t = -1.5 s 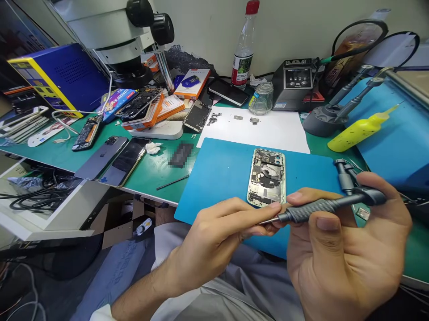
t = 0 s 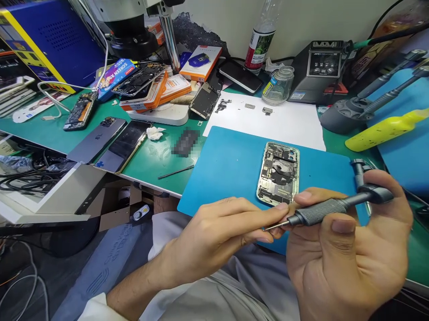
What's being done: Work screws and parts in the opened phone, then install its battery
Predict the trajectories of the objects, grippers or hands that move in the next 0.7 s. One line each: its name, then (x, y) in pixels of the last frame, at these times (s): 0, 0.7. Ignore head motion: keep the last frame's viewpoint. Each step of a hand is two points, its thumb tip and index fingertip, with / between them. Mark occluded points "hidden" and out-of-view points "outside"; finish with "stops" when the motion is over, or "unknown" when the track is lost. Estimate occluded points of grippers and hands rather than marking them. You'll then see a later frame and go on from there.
gray precision screwdriver: (330, 208) (318, 202)
left hand: (264, 235)/(299, 204) (259, 228)/(291, 204)
right hand: (325, 205)/(375, 169) (327, 198)/(350, 166)

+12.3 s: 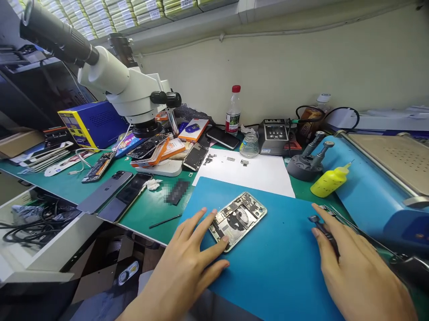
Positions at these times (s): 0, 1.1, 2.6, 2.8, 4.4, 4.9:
gray precision screwdriver: (328, 235) (306, 220) (311, 225) (321, 234) stops
small black flex cable part: (208, 160) (208, 160) (214, 186) (210, 200) (231, 190) (232, 194)
left hand: (222, 256)/(229, 241) (209, 171)/(199, 177) (207, 184)/(206, 190) (206, 207)/(206, 215) unknown
right hand: (316, 229)/(312, 207) (305, 239)/(306, 213) (307, 234)/(307, 204) (263, 234)/(252, 206) (237, 196)/(235, 193) (240, 205)/(236, 194)

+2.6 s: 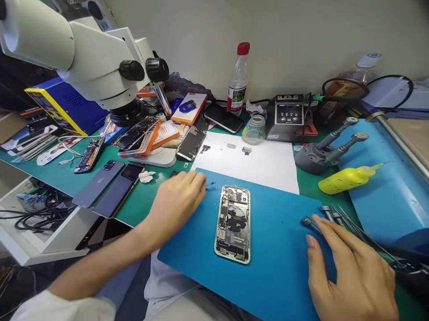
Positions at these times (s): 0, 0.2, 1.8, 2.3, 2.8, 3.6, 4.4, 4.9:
gray precision screwdriver: (314, 226) (324, 237) stops
small black flex cable part: (210, 185) (205, 201) (229, 187) (230, 190) (229, 189) (228, 188) (228, 191) (225, 192)
left hand: (202, 182)/(201, 188) (198, 212)/(199, 217) unknown
right hand: (308, 242)/(316, 215) (260, 245)/(249, 220) (236, 193)/(233, 190) (238, 202)/(235, 190) (235, 196)/(235, 192) (237, 196)/(232, 187) (231, 200)/(229, 198) (233, 201)/(228, 197)

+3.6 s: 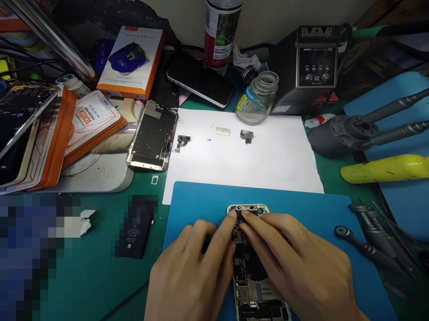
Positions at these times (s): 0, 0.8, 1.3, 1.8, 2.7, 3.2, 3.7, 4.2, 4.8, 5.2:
small black flex cable part: (239, 217) (243, 229) (239, 231) (237, 232) (240, 231) (240, 231) (239, 228) (239, 228) (241, 233) (236, 229)
left hand: (221, 238)/(231, 213) (229, 239)/(236, 217) (228, 240)/(231, 221) (226, 241)/(230, 219) (221, 237)/(229, 223) (218, 238)/(229, 226) (217, 238)/(229, 223) stops
right hand: (254, 224)/(245, 212) (253, 246)/(247, 239) (253, 241)/(245, 239) (253, 245)/(245, 244) (252, 248)/(238, 244) (257, 247)/(244, 244) (257, 246)/(241, 240) (250, 226)/(248, 222) (254, 244)/(248, 248) (247, 243)/(245, 246)

